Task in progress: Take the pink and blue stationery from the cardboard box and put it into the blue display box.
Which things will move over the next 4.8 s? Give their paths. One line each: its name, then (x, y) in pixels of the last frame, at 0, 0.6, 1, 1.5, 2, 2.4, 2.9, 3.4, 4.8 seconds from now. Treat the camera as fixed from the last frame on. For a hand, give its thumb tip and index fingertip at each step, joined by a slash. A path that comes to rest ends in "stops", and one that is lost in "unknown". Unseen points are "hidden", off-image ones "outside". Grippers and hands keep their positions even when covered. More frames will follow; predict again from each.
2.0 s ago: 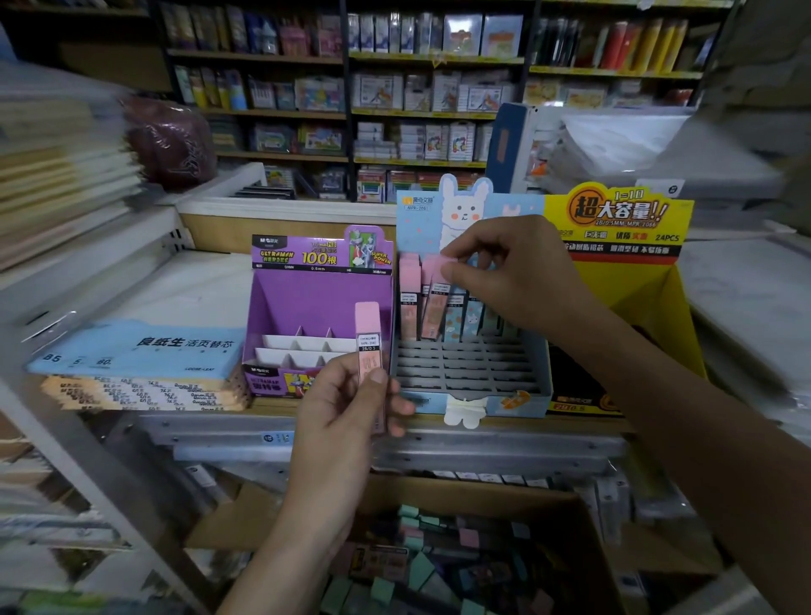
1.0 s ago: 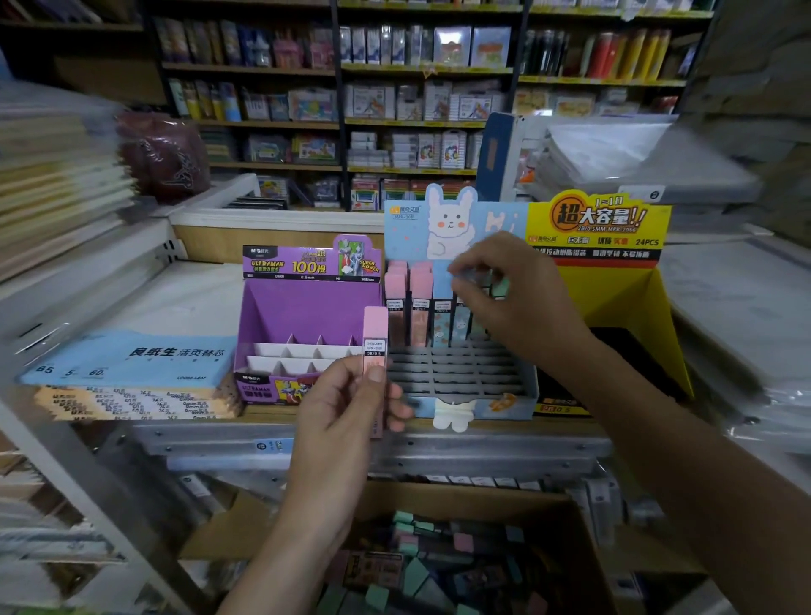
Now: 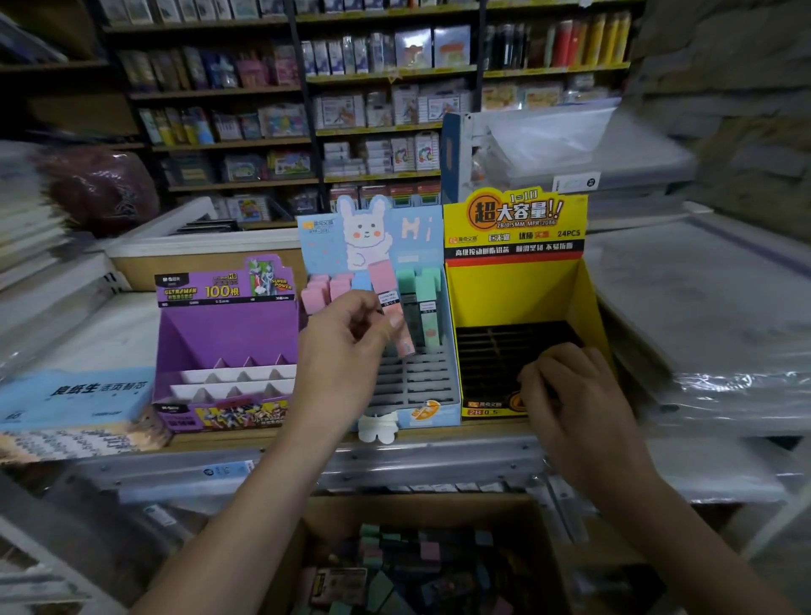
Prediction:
pink pencil lead case: (393, 308) (402, 310) (321, 315) (318, 327) (327, 330) (386, 357) (395, 352) (318, 322) (315, 327)
left hand: (395, 312)/(391, 331) (401, 311)/(394, 319) (318, 311)/(311, 324) (312, 326)/(306, 345) (321, 331)/(296, 315) (379, 333)/(335, 309) (405, 347)/(397, 327) (313, 316)/(311, 305) (311, 330)/(306, 282)

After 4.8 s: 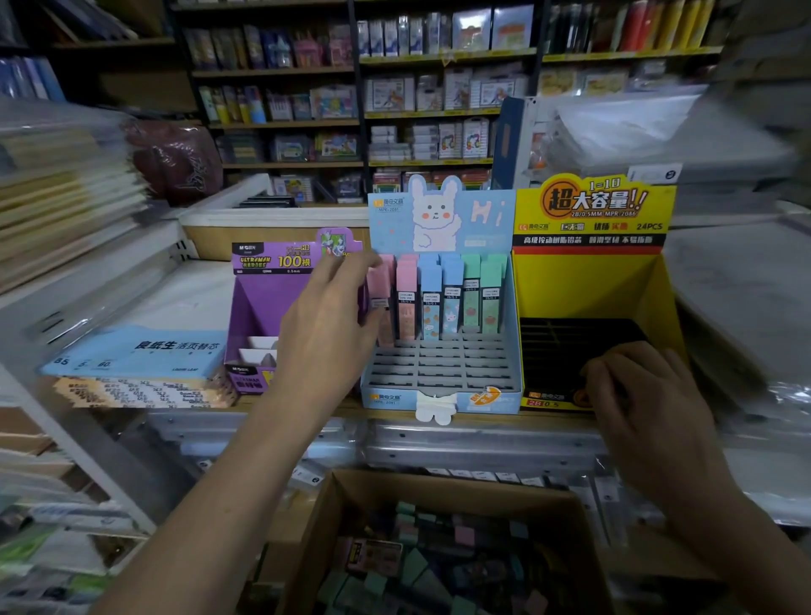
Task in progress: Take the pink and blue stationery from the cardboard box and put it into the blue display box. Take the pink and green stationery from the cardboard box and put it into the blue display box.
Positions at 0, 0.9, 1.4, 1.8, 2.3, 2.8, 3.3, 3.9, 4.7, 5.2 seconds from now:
green pencil lead case: hidden hidden hidden hidden hidden (440, 524) (444, 514) (441, 514) (514, 393) (501, 320)
green pencil lead case: hidden hidden hidden hidden hidden (428, 536) (430, 526) (422, 543) (384, 460) (395, 386)
pink pencil lead case: hidden hidden hidden hidden hidden hidden hidden hidden (360, 446) (375, 372)
left hand: (377, 307)/(377, 259) (404, 567)/(409, 557) (394, 568)/(400, 541) (407, 546)/(400, 509) (415, 544)/(411, 522) (422, 537)/(416, 497) (434, 515)/(447, 515) (427, 521)/(445, 517) (396, 425)/(389, 410) (400, 342)/(412, 372)
right hand: (599, 367)/(587, 387) (483, 576)/(485, 592) (471, 569)/(462, 546) (454, 559)/(445, 519) (446, 560)/(437, 524) (435, 552)/(443, 528) (426, 544)/(437, 530) (442, 540)/(427, 520) (497, 419)/(500, 384) (501, 283)/(495, 287)

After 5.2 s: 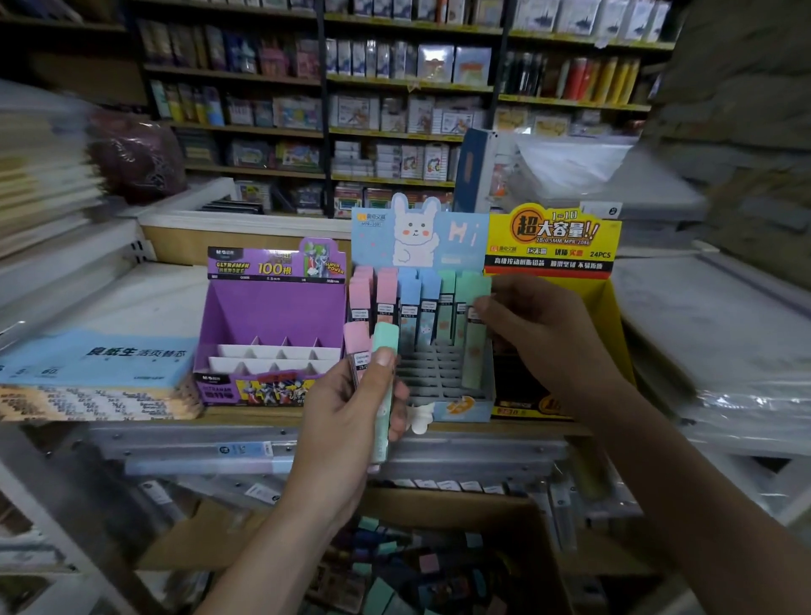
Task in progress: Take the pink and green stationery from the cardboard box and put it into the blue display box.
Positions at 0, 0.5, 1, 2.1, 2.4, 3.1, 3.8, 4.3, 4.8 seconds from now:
green pencil lead case: (476, 332) (451, 293) (452, 298) (449, 304) (448, 303) (445, 297) stops
green pencil lead case: (381, 393) (381, 374) (380, 369) (383, 368) (388, 373) (488, 288) (468, 306) (463, 305) (466, 314)
pink pencil lead case: hidden (365, 361) (366, 364) hidden hidden hidden hidden (384, 366) (383, 370)
pink pencil lead case: (362, 379) (355, 359) (357, 359) (359, 360) (365, 357) (385, 357) (380, 359) (376, 358) (372, 354)
left hand: (388, 350)/(397, 380) (382, 325)/(395, 344) (372, 320)/(387, 346) (371, 320)/(390, 346) (380, 317)/(396, 342) (393, 310)/(411, 332) (391, 310)/(404, 336) (389, 309)/(404, 336) (384, 334)/(408, 335)
right hand: (479, 298)/(473, 301) (464, 270)/(463, 260) (461, 275)/(457, 263) (451, 288)/(451, 272) (438, 301)/(433, 286) (504, 254)/(505, 237) (477, 285)/(475, 268) (469, 280)/(464, 264) (458, 290)/(453, 278)

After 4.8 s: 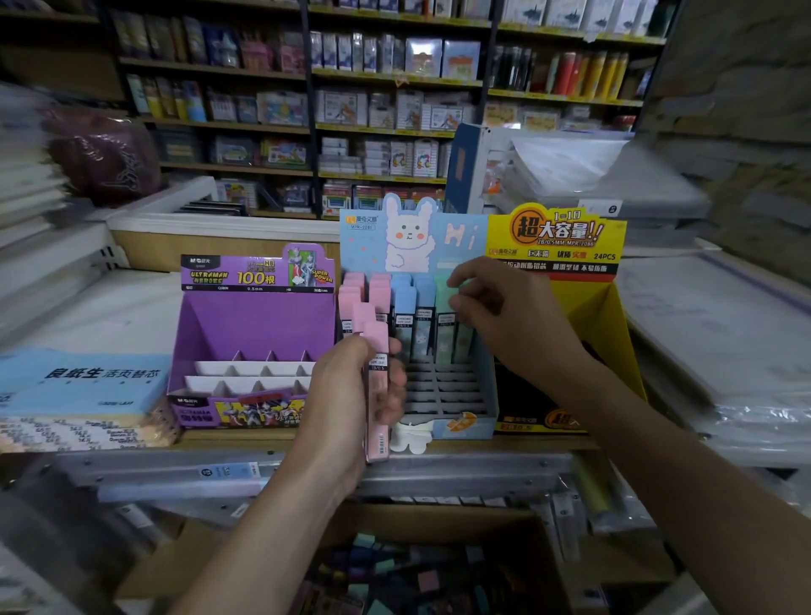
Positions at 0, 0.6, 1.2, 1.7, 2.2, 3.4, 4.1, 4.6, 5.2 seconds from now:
pink pencil lead case: (378, 389) (397, 383) (427, 328) (396, 322) (386, 329) (375, 332) stops
pink pencil lead case: (365, 370) (377, 361) (326, 398) (295, 403) (299, 396) (346, 320) (356, 334) stops
left hand: (378, 348)/(404, 349) (394, 342)/(415, 347) (327, 363)/(358, 384) (284, 371)/(318, 383) (289, 363)/(322, 377) (349, 316)/(347, 309) (355, 329)/(348, 322) (352, 341)/(338, 293) (353, 345)/(353, 291)
right hand: (457, 298)/(451, 285) (429, 320)/(428, 328) (441, 287)/(449, 274) (407, 294)/(416, 287) (394, 305)/(398, 285) (532, 384)/(531, 387) (528, 389)/(529, 392) stops

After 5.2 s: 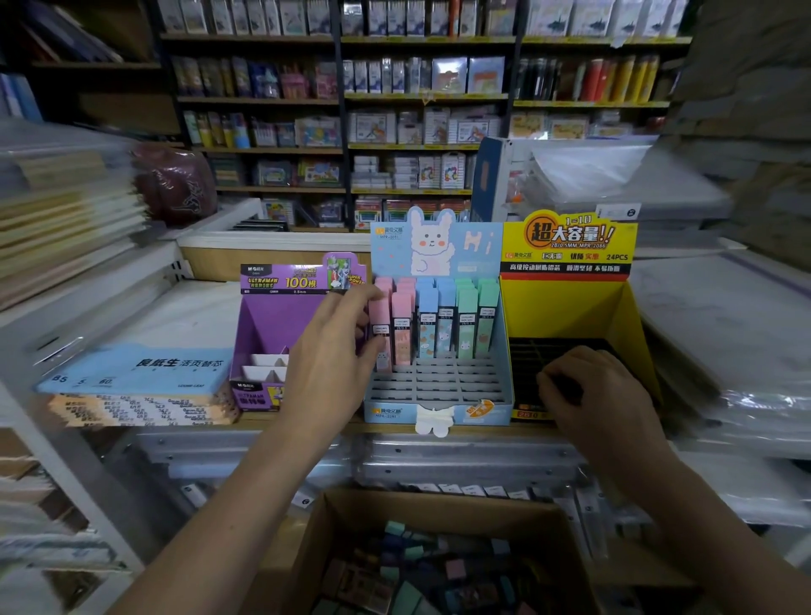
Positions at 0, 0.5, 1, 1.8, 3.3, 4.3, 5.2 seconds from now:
pink pencil lead case: hidden (477, 577) (477, 577) (477, 577) (474, 582) (447, 586) (450, 551)
green pencil lead case: hidden hidden hidden outside (393, 608) (409, 566) (394, 520)
blue pencil lead case: hidden hidden hidden hidden hidden (430, 569) (416, 532)
left hand: (382, 339)/(382, 291) (407, 431)/(410, 416) (389, 611)/(392, 590) outside outside/(396, 596) (419, 552)/(426, 542) (408, 501)/(428, 506)
right hand: (544, 382)/(543, 385) (535, 435)/(538, 448) (474, 605)/outside outside (475, 595)/(471, 563) (429, 565)/(428, 545) (438, 521)/(430, 509)

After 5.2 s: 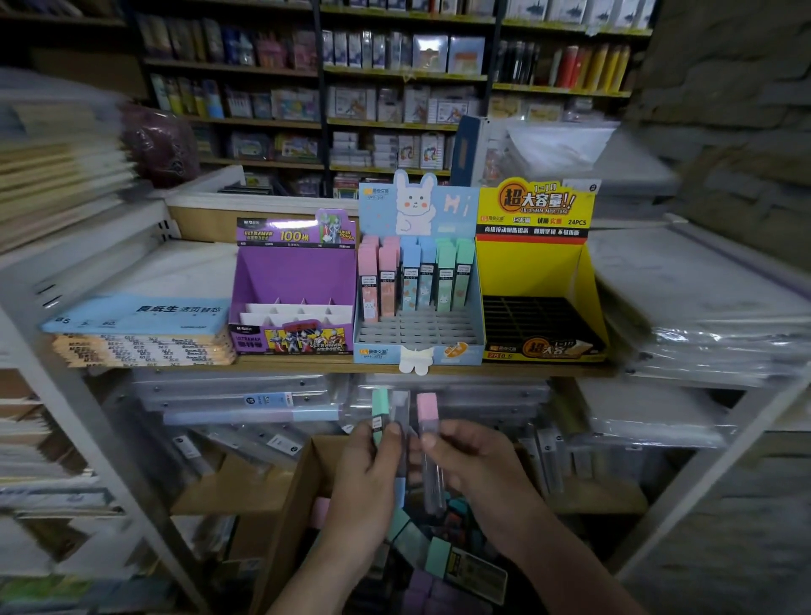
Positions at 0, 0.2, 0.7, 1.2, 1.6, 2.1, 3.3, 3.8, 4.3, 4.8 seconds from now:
pink pencil lead case: (431, 453) (441, 436) (460, 385) (436, 289) (405, 272) (390, 277) stops
green pencil lead case: (381, 439) (373, 428) (362, 395) (341, 354) (332, 342) (333, 340) (374, 339) (373, 331) (380, 318) (370, 344)
blue pencil lead case: (400, 448) (392, 431) (383, 397) (361, 354) (352, 342) (352, 341) (415, 321) (427, 319) (449, 332) (460, 274)
left hand: (394, 423)/(411, 428) (388, 411)/(395, 422) (384, 384)/(389, 388) (362, 343)/(365, 342) (350, 330)/(354, 324) (350, 329)/(355, 323) (390, 329)/(402, 330) (400, 329)/(395, 319) (401, 310)/(407, 308) (369, 329)/(382, 342)
right hand: (420, 437)/(413, 430) (437, 422)/(424, 425) (465, 362)/(430, 373) (437, 288)/(440, 289) (410, 273)/(414, 271) (394, 277)/(398, 280) (440, 291)/(435, 294) (459, 304)/(445, 305) (442, 321)/(439, 325) (465, 260)/(466, 237)

